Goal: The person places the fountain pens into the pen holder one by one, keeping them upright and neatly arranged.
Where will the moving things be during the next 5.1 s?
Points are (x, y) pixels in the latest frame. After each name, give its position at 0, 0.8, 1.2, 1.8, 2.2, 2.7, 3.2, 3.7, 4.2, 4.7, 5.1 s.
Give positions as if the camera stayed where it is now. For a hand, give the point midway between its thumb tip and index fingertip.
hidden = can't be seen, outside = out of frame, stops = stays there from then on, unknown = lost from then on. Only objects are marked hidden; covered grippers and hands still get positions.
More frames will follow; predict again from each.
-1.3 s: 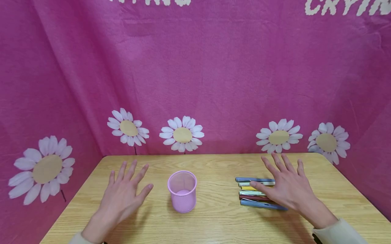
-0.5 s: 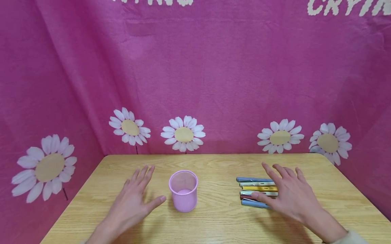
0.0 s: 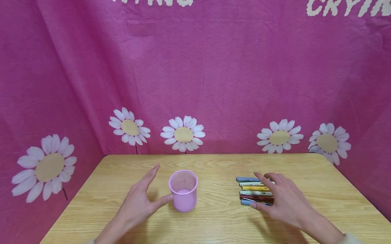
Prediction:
blue fountain pen: (263, 204) (263, 204) (263, 204) (264, 205) (264, 205) (264, 209) (265, 211) (262, 214) stops
left hand: (170, 177) (181, 178) stops
right hand: (251, 185) (253, 200) (256, 203) (256, 204) (256, 205) (257, 207) (258, 210) (256, 212) stops

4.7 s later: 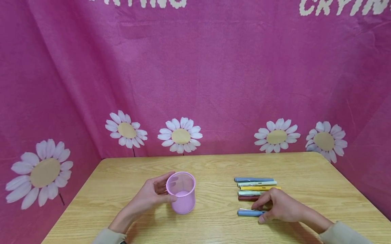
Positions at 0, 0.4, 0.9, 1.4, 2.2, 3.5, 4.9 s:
blue fountain pen: (261, 213) (260, 213) (260, 213) (260, 214) (253, 206) (228, 184) (194, 163)
right hand: (254, 211) (253, 211) (253, 213) (252, 213) (248, 203) (224, 181) (194, 159)

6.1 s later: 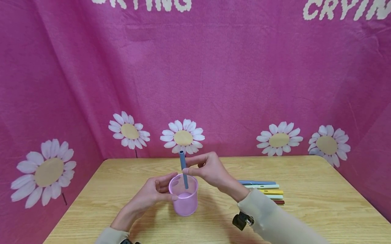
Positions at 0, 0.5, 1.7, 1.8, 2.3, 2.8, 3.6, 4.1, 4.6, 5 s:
blue fountain pen: (185, 170) (183, 177) (182, 181) (182, 182) (181, 183) (178, 192) stops
right hand: (185, 166) (184, 171) (183, 177) (182, 178) (182, 180) (183, 180) (210, 178) (232, 186) (245, 192) (254, 197)

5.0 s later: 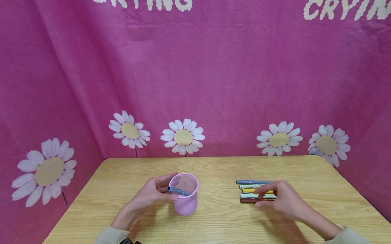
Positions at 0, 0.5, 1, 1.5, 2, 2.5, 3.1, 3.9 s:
dark red fountain pen: (261, 201) (261, 201) (261, 201) (261, 201) (260, 201) (259, 204) (259, 210) (260, 211)
right hand: (253, 196) (259, 201) (260, 201) (258, 200) (256, 199) (256, 203) (254, 208) (252, 208)

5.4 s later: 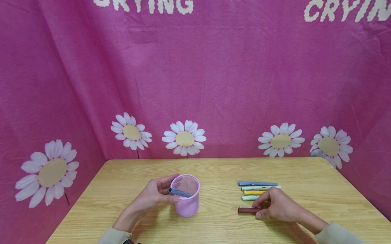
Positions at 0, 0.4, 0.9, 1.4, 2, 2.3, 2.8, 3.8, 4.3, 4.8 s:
dark red fountain pen: (260, 211) (258, 209) (255, 205) (249, 202) (243, 198) (238, 194) (228, 189) (210, 179) (202, 173) (194, 167)
right hand: (253, 209) (251, 207) (248, 203) (243, 200) (238, 195) (232, 191) (224, 186) (209, 176) (201, 169) (194, 164)

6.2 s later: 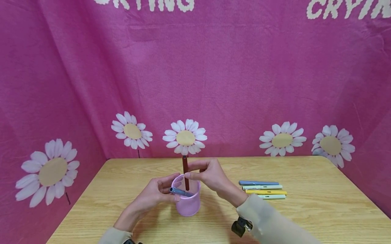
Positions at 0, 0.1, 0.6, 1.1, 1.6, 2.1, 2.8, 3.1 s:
dark red fountain pen: (186, 174) (186, 175) (186, 177) (185, 178) (183, 179) (182, 189) stops
right hand: (188, 169) (187, 169) (186, 172) (185, 172) (183, 173) (185, 173) (211, 177) (223, 178)

